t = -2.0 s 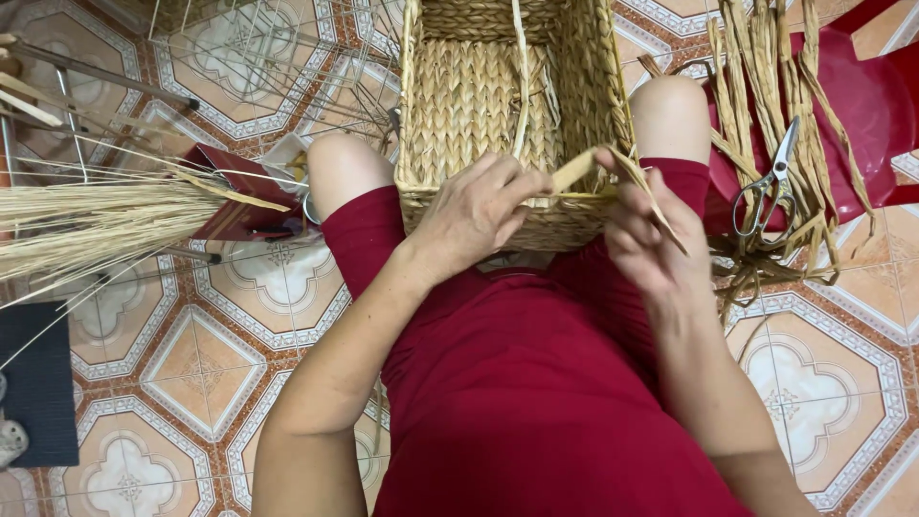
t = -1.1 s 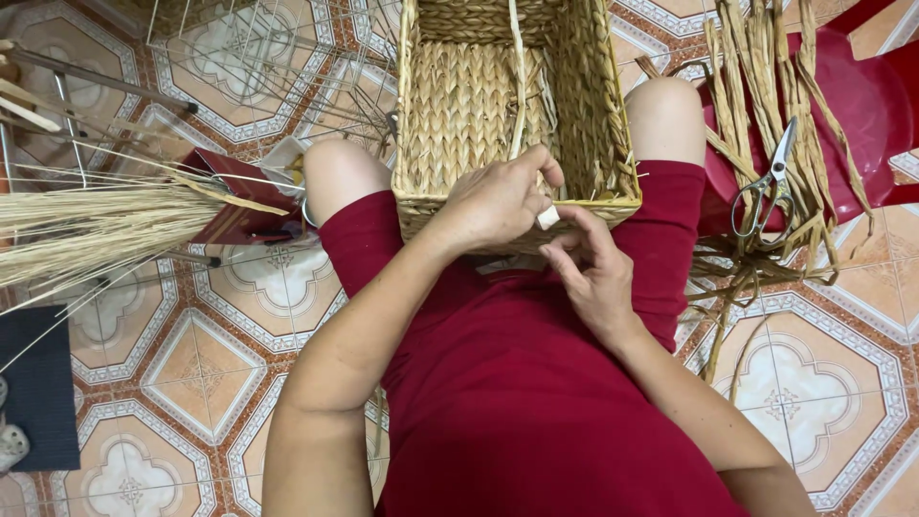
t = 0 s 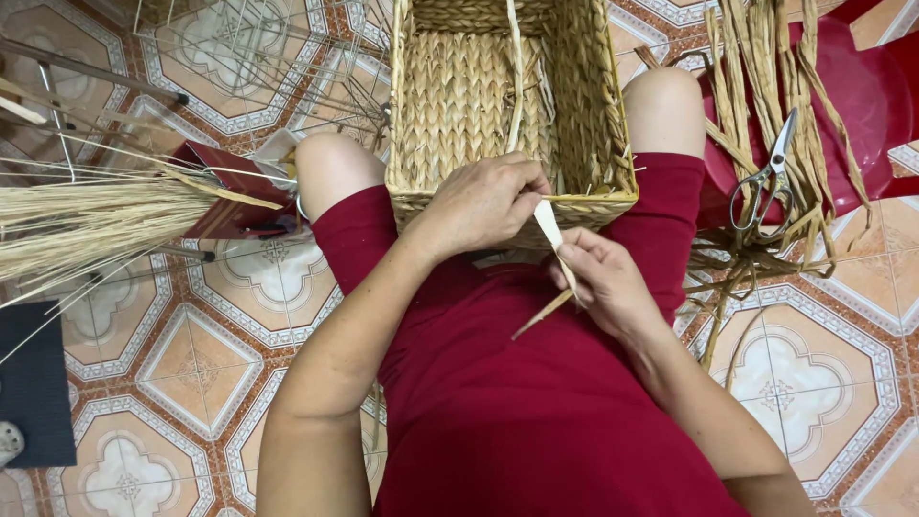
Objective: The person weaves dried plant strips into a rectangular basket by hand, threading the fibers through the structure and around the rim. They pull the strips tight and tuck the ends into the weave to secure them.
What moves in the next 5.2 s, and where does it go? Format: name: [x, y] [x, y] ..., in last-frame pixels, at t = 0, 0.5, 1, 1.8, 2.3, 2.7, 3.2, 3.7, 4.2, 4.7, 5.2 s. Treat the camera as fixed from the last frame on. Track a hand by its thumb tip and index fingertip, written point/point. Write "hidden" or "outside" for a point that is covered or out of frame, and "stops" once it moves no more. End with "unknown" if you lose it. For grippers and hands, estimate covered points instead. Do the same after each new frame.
short tan plant strip: [564, 266] [607, 163] [580, 192] [544, 230] [617, 137] [591, 137] [602, 142] [575, 157] [576, 170] [574, 196] [628, 223]
left hand: [536, 200]/[534, 198] [540, 210]/[574, 174] [539, 193]/[545, 185] [539, 190]/[553, 180] [571, 187]/[555, 192] [569, 195]/[555, 184] [573, 213]/[563, 188] [565, 212]/[551, 174] [567, 203]/[560, 194] [574, 190]/[557, 172] [576, 226]/[581, 199]
right hand: [569, 248]/[554, 248] [632, 166]/[594, 163] [594, 218]/[578, 204] [552, 246]/[546, 240] [643, 170]/[633, 141] [608, 124]/[594, 109] [610, 132]/[599, 125] [582, 150]/[573, 143] [601, 177]/[592, 148] [593, 240]/[603, 237] [698, 235]/[707, 237]

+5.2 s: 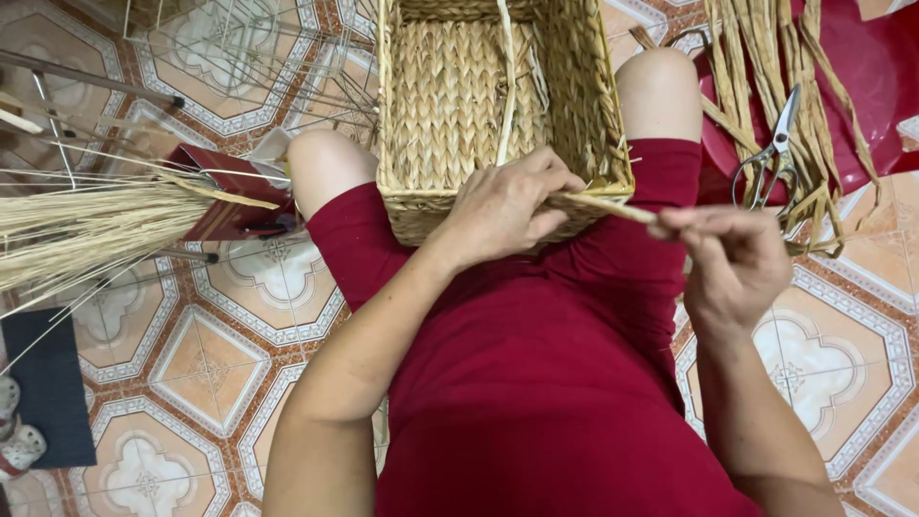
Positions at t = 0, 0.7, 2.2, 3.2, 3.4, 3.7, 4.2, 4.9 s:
woven rectangular basket: [497, 103] [486, 103] [490, 98] [493, 101] [490, 100] [490, 102] [475, 97] [458, 99]
short tan plant strip: [620, 210] [578, 140] [585, 163] [600, 175] [598, 137] [598, 158] [585, 140] [559, 115]
left hand: [568, 216]/[572, 188] [565, 172]/[553, 174] [577, 165]/[557, 181] [580, 192]/[571, 188] [577, 178]/[569, 184] [572, 185]/[571, 176] [563, 187]/[559, 172] [522, 168]/[535, 141]
right hand: [693, 219]/[702, 221] [593, 126]/[579, 111] [591, 205]/[597, 184] [648, 144]/[655, 145] [630, 92]/[620, 82] [610, 141]/[595, 125] [606, 122]/[602, 110] [573, 90]/[569, 80]

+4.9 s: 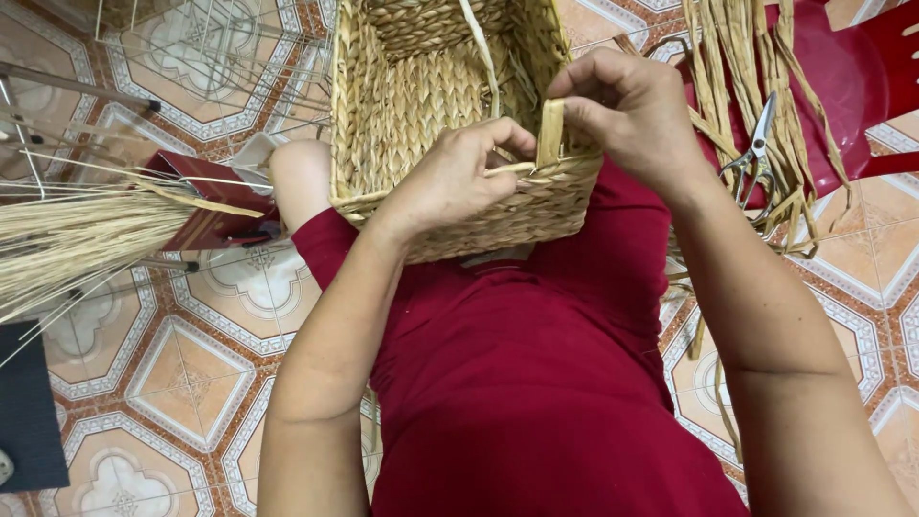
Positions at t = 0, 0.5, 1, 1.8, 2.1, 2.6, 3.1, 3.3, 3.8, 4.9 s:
short tan plant strip: [551, 126] [550, 120] [551, 122] [560, 141] [560, 146] [556, 141] [568, 155] [570, 157] [571, 155] [560, 151]
left hand: [516, 178]/[528, 152] [534, 141]/[532, 151] [550, 166]/[532, 146] [566, 174]/[542, 150] [554, 171]/[544, 158] [543, 142]/[531, 164] [547, 145]/[539, 141] [549, 167]/[551, 152] [548, 164]/[561, 154] [564, 175]/[544, 150]
right hand: [564, 102]/[560, 93] [565, 97]/[562, 92] [567, 105]/[565, 97] [577, 130]/[578, 125] [576, 137]/[573, 130] [582, 176]/[580, 149] [603, 174]/[608, 169] [608, 182]/[615, 179] [605, 144]/[611, 145] [570, 141]/[561, 128]

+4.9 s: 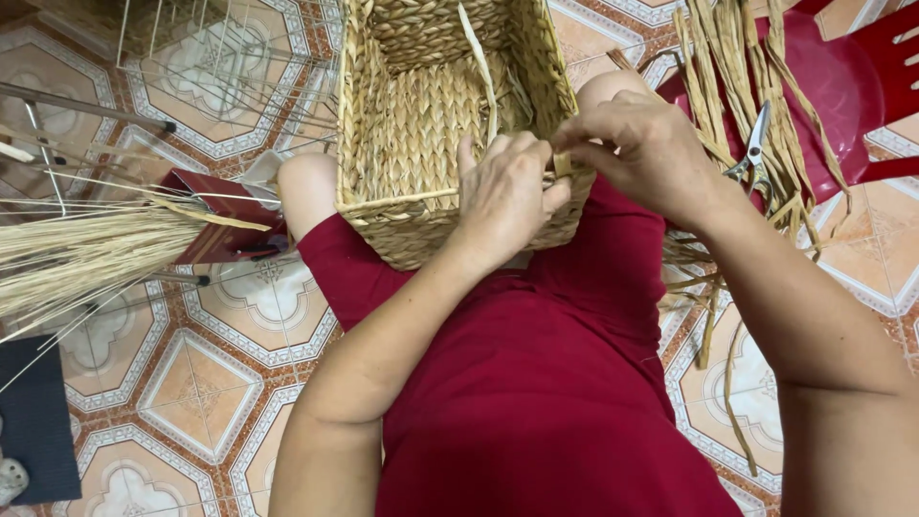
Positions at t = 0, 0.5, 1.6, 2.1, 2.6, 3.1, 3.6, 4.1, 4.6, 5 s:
long pale plant strip: [487, 79] [487, 79] [487, 79] [487, 79] [487, 79] [490, 85] [439, 77] [726, 158] [747, 239] [670, 251]
left hand: [565, 186]/[546, 162] [557, 181]/[533, 157] [562, 155]/[552, 169] [553, 182]/[557, 164] [568, 182]/[558, 182] [508, 140]/[509, 110] [461, 20]/[459, 16] [625, 184]/[627, 169] [544, 240]/[541, 231] [562, 257]/[546, 249]
right hand: [571, 153]/[562, 141] [559, 153]/[555, 140] [585, 189]/[591, 163] [580, 185]/[594, 176] [592, 162]/[595, 158] [595, 159]/[599, 154] [592, 154]/[595, 149] [736, 159]/[705, 156] [877, 227]/[829, 231] [649, 246]/[647, 220]

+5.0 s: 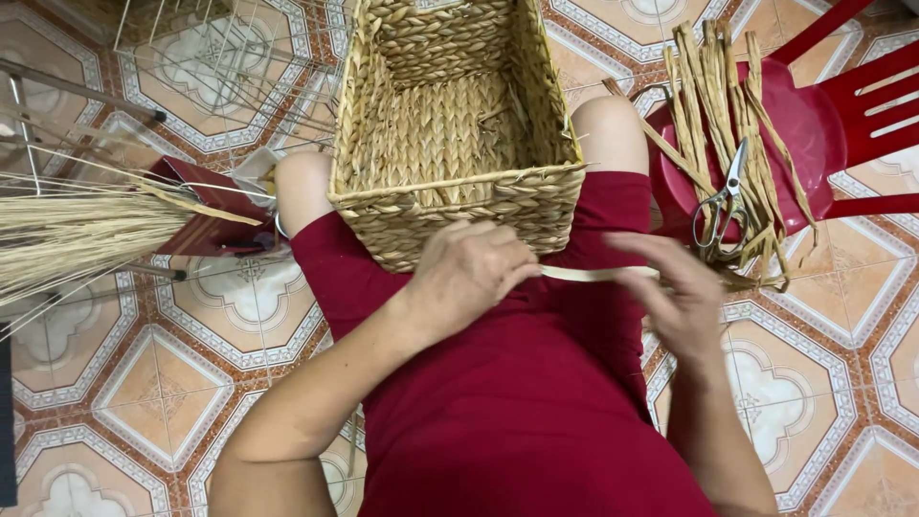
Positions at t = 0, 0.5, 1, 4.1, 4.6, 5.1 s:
long pale plant strip: [632, 273] [647, 215] [616, 175] [599, 56] [577, 51] [592, 55]
left hand: [535, 273]/[521, 265] [535, 184]/[534, 167] [547, 171]/[552, 173] [553, 171]/[537, 178] [557, 168]/[543, 167] [554, 198]/[544, 179]
right hand: [618, 269]/[616, 243] [629, 203]/[624, 196] [614, 183]/[616, 175] [604, 9]/[612, 28] [559, 26]/[555, 42] [552, 38]/[552, 47]

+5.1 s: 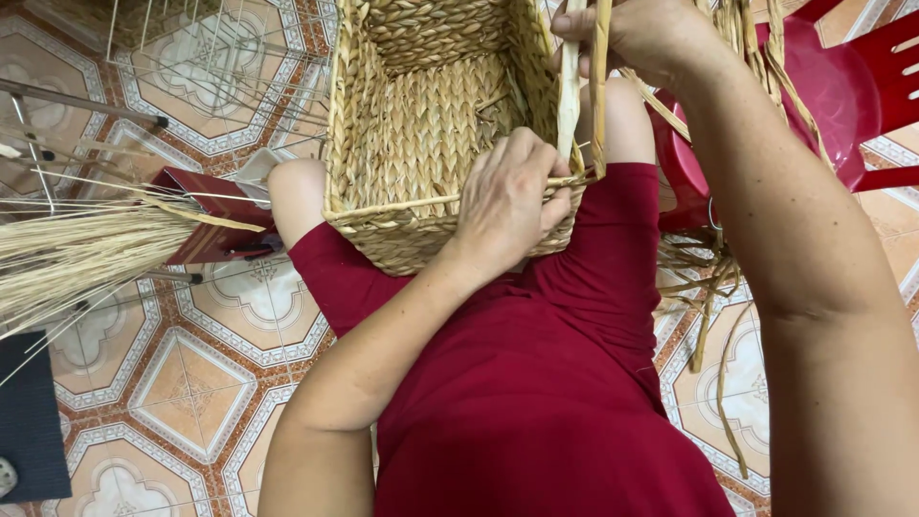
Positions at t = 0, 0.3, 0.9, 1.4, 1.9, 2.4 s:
long pale plant strip: [600, 43] [595, 44] [563, 54] [537, 69] [541, 86] [520, 97]
left hand: [567, 197]/[555, 178] [564, 193]/[552, 165] [590, 185]/[561, 172] [567, 162]/[550, 174] [566, 166]/[550, 177] [569, 175]/[549, 180]
right hand: [556, 22]/[557, 32] [551, 29]/[555, 37] [540, 52]/[541, 58] [593, 93]/[589, 78] [563, 194]/[577, 190] [586, 216]/[596, 216]

